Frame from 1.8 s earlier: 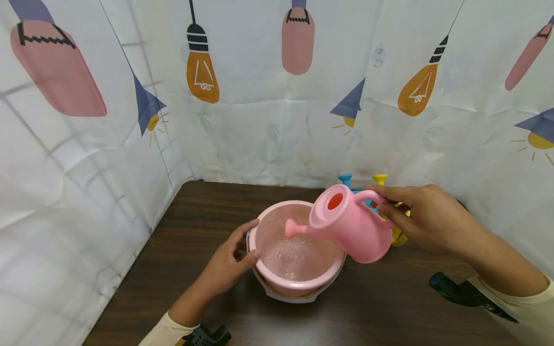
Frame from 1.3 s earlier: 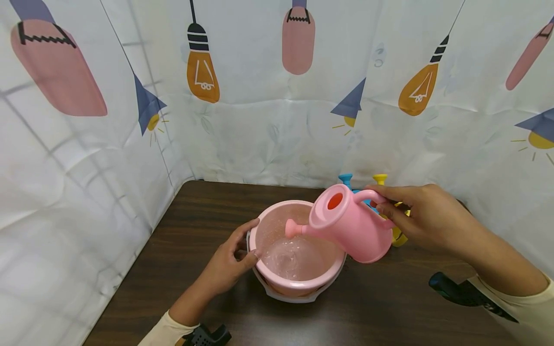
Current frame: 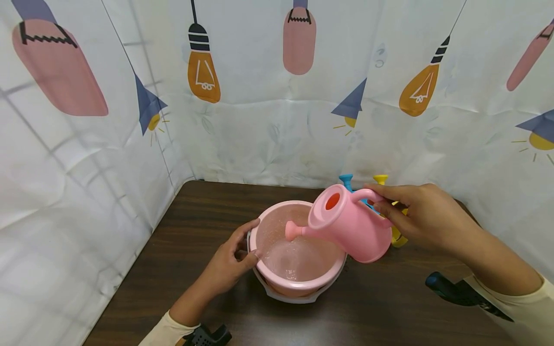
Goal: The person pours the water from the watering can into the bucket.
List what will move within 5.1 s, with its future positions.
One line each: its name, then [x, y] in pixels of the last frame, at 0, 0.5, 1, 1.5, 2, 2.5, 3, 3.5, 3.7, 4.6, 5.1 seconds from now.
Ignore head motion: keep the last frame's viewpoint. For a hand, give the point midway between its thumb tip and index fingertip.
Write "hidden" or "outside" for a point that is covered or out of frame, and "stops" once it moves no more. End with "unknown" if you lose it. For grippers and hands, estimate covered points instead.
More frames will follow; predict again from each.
pink watering can: [352, 224] [352, 224] [350, 224] [349, 224] [348, 224] [346, 223] [343, 224] [339, 225] [337, 225] [329, 230] [326, 230]
right hand: [363, 201] [364, 200] [361, 198] [358, 198] [356, 198] [352, 197] [345, 196] [336, 197] [332, 197] [311, 203] [307, 206]

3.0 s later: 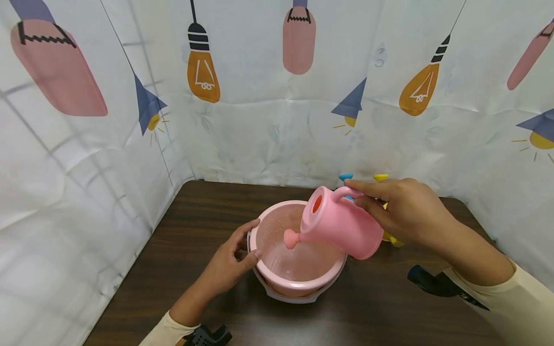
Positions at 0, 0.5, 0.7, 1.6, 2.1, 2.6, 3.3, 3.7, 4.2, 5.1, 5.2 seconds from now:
pink watering can: [343, 224] [339, 225] [337, 225] [329, 230] [326, 230] [326, 231] [340, 226] [355, 223] [369, 227] [385, 229] [391, 227]
right hand: [345, 196] [336, 196] [332, 197] [311, 203] [307, 206] [306, 207] [335, 201] [367, 201] [397, 214] [420, 236] [424, 236]

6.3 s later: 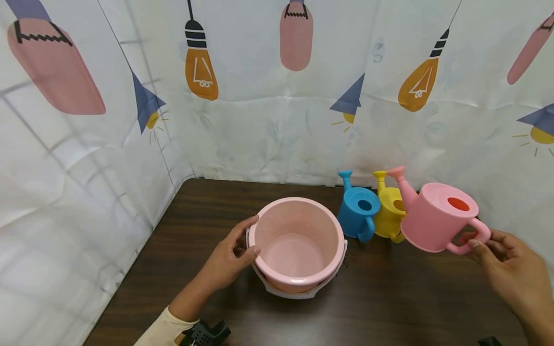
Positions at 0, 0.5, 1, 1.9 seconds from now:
pink watering can: [437, 218] [449, 218] [452, 218] [434, 221]
right hand: [467, 241] [478, 242] [476, 243] [454, 242]

